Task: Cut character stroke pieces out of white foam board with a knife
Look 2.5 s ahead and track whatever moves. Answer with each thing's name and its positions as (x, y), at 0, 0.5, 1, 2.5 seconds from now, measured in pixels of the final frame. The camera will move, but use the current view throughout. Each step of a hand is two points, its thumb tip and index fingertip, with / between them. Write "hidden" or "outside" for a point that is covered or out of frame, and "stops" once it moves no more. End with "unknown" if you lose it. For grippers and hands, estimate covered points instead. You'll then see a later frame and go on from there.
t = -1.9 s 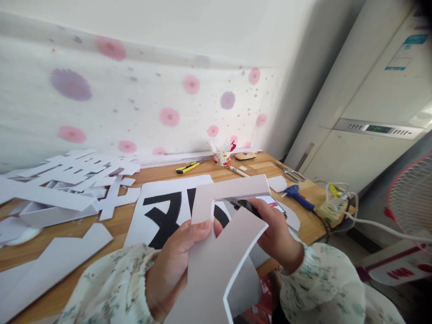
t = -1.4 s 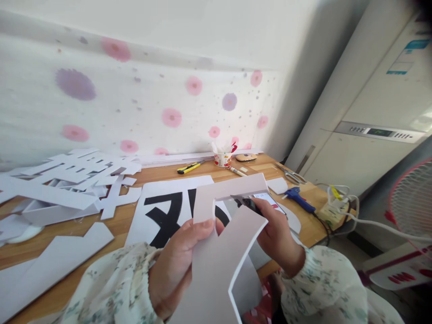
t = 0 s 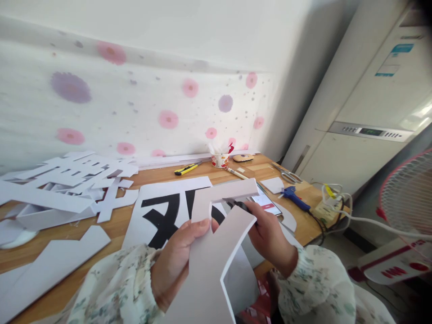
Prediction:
white foam character stroke piece: (209, 257) (212, 266) hidden (194, 178)
black utility knife: (241, 207) (233, 213) (274, 203) (255, 222)
right hand: (243, 216)/(238, 211) (240, 221)/(235, 217) (256, 206)/(259, 189) (234, 218)/(243, 217)

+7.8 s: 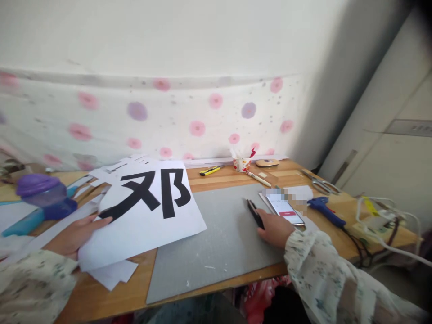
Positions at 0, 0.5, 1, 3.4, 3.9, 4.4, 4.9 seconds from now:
black utility knife: (256, 215) (304, 190) (313, 207) (280, 178) stops
paper sheet with printed black character: (147, 209) (178, 221) (214, 236) (227, 236) stops
blue hot glue gun: (325, 210) (325, 210) (325, 210) (329, 184) (325, 194) (325, 201) (325, 201)
right hand: (260, 228)/(256, 212) (308, 205)/(301, 202) (314, 215)/(317, 214) (323, 189)/(325, 187) (316, 198)/(320, 195) (293, 194)/(296, 189) (264, 286)/(237, 243)

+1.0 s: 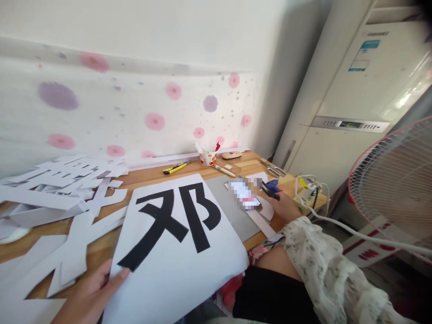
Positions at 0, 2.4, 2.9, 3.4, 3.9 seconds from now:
black utility knife: (269, 191) (243, 169) stops
paper sheet with printed black character: (177, 238) (192, 234) stops
blue hot glue gun: (273, 185) (277, 170) (275, 178) (275, 184) (275, 184)
right hand: (269, 198)/(271, 196) (274, 175)/(275, 173) (270, 183)/(273, 180) (254, 182)/(255, 178) (230, 271)/(203, 238)

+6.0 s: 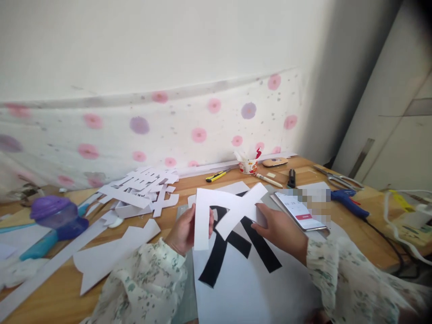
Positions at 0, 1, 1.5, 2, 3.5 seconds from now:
white foam character stroke piece: (233, 204) (230, 202) (233, 191) (227, 199) (236, 208)
left hand: (199, 202)/(213, 215) (194, 199)/(207, 218) (209, 220)/(218, 222) (209, 218)/(212, 216) (213, 219)/(211, 217)
right hand: (256, 223)/(255, 210) (253, 222)/(256, 213) (249, 216)/(252, 207) (248, 226)/(252, 216) (261, 224)/(255, 214)

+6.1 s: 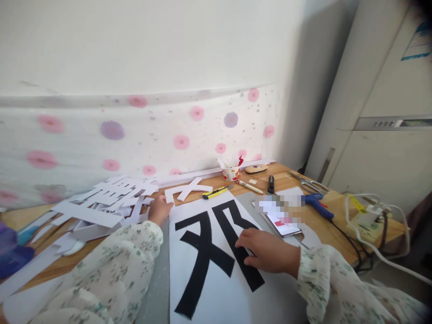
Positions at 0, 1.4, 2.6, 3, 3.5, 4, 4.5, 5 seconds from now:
paper sheet with printed black character: (223, 261) (218, 241) (230, 161) (216, 180) (207, 275) (201, 294) (203, 291) (202, 281)
left hand: (171, 197)/(168, 195) (170, 230)/(171, 225) (218, 241)/(212, 222) outside/(319, 316) outside outside/(140, 297) outside/(155, 322) outside
right hand: (247, 264)/(235, 250) (274, 262)/(256, 260) (305, 194)/(293, 180) (275, 201)/(260, 188) (274, 303)/(240, 286) (297, 216)/(293, 188) (254, 258)/(247, 243) (245, 252)/(241, 238)

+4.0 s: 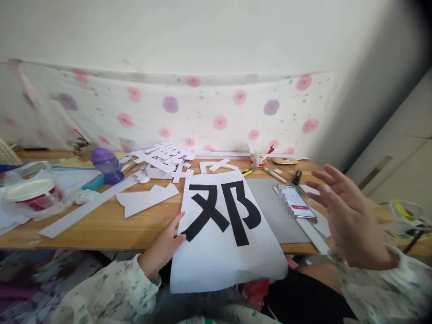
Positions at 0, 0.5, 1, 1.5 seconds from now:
left hand: (187, 232)/(185, 213) (186, 230)/(193, 228) (184, 230)/(191, 232) (186, 229)/(192, 231)
right hand: (315, 185)/(319, 167) (265, 218)/(262, 209) (259, 214)/(257, 206) (257, 207)/(256, 199)

